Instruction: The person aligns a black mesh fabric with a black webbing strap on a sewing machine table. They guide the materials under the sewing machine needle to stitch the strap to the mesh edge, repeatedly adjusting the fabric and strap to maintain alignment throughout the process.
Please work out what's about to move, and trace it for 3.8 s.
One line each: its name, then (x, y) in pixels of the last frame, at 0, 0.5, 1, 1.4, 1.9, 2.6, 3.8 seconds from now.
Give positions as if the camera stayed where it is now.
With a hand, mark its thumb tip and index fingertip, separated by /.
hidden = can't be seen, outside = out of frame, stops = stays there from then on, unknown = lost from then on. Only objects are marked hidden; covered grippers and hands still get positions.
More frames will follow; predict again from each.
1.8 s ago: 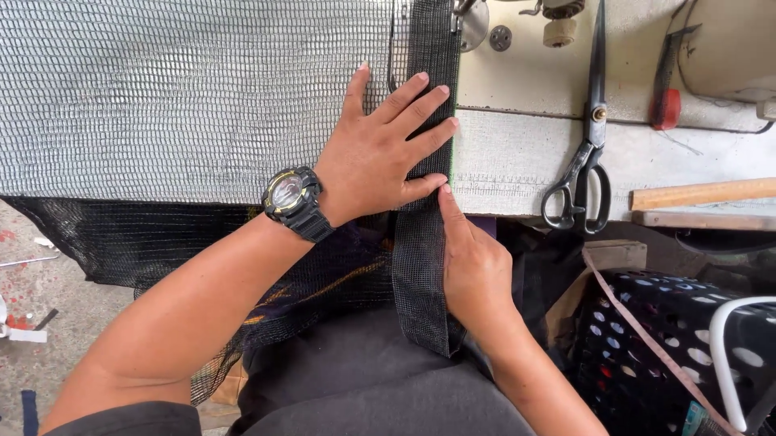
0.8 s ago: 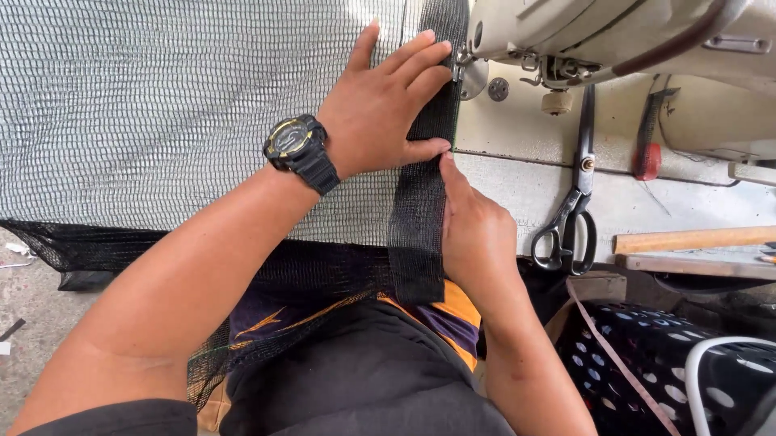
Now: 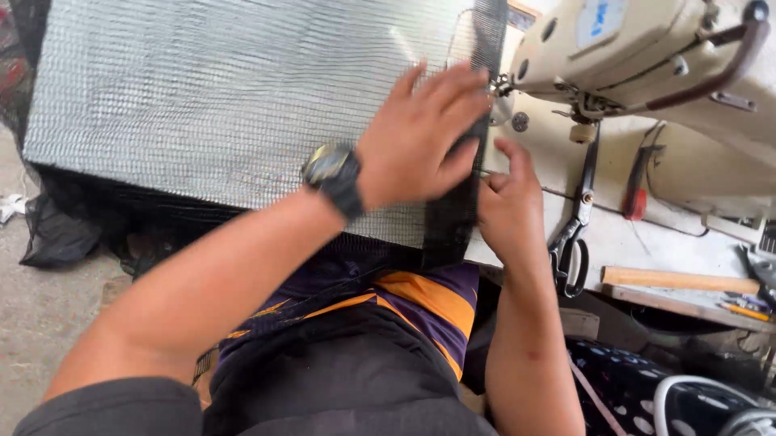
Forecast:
black mesh fabric: (242, 121) (226, 160) (268, 162) (292, 170) (299, 175) (306, 174) (281, 158)
black webbing strap: (458, 182) (447, 183) (460, 205) (458, 212) (456, 216) (459, 218) (453, 209)
left hand: (468, 144)/(488, 103) (396, 260)/(446, 245) (447, 309)/(467, 254) (433, 286)/(469, 257) (433, 274)/(466, 263) (433, 274)/(466, 267) (466, 232)/(479, 171)
right hand: (481, 179)/(486, 145) (392, 322)/(380, 306) (460, 278)/(467, 260) (464, 274)/(487, 262) (455, 285)/(471, 258) (451, 290)/(471, 251) (444, 291)/(464, 251)

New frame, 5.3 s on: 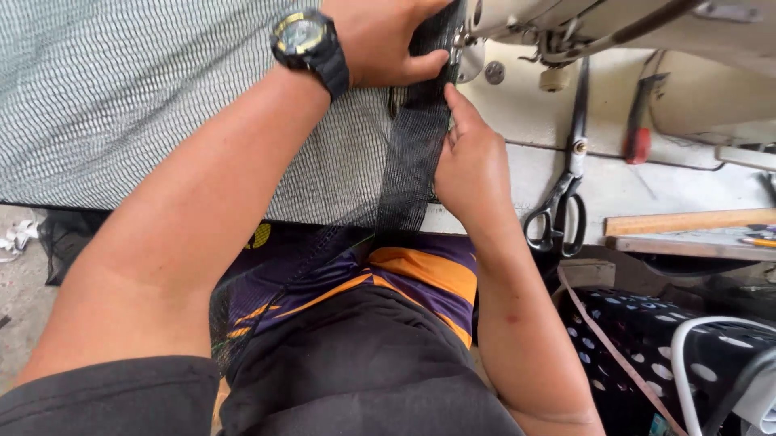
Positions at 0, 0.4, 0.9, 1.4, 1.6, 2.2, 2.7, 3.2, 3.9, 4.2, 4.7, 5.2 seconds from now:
black mesh fabric: (170, 109) (225, 82) (210, 65) (223, 118) (206, 121) (257, 138) (250, 151) (250, 156) (245, 154) (248, 156) (241, 153) (237, 147)
black webbing strap: (415, 133) (420, 127) (451, 144) (439, 179) (447, 192) (451, 182) (442, 183) (441, 185) (438, 205) (440, 206) (440, 183) (436, 189)
left hand: (444, 55)/(437, 12) (225, 192)/(186, 131) (152, 140)/(43, 48) (171, 43)/outside (353, 213)/(359, 135) (431, 232)/(442, 196) (429, 272)/(448, 247) (427, 275)/(446, 257) (452, 184)/(454, 139) (455, 183)/(451, 138) (452, 190)/(449, 137) (447, 166)/(450, 108)
right hand: (453, 137)/(450, 87) (387, 220)/(375, 220) (412, 303)/(380, 301) (420, 303)/(400, 303) (442, 340)/(437, 352) (420, 249)/(441, 233) (440, 265)/(466, 228) (430, 263)/(450, 220) (453, 277)/(451, 226) (460, 272)/(460, 230) (459, 274)/(456, 229) (443, 246)/(456, 207)

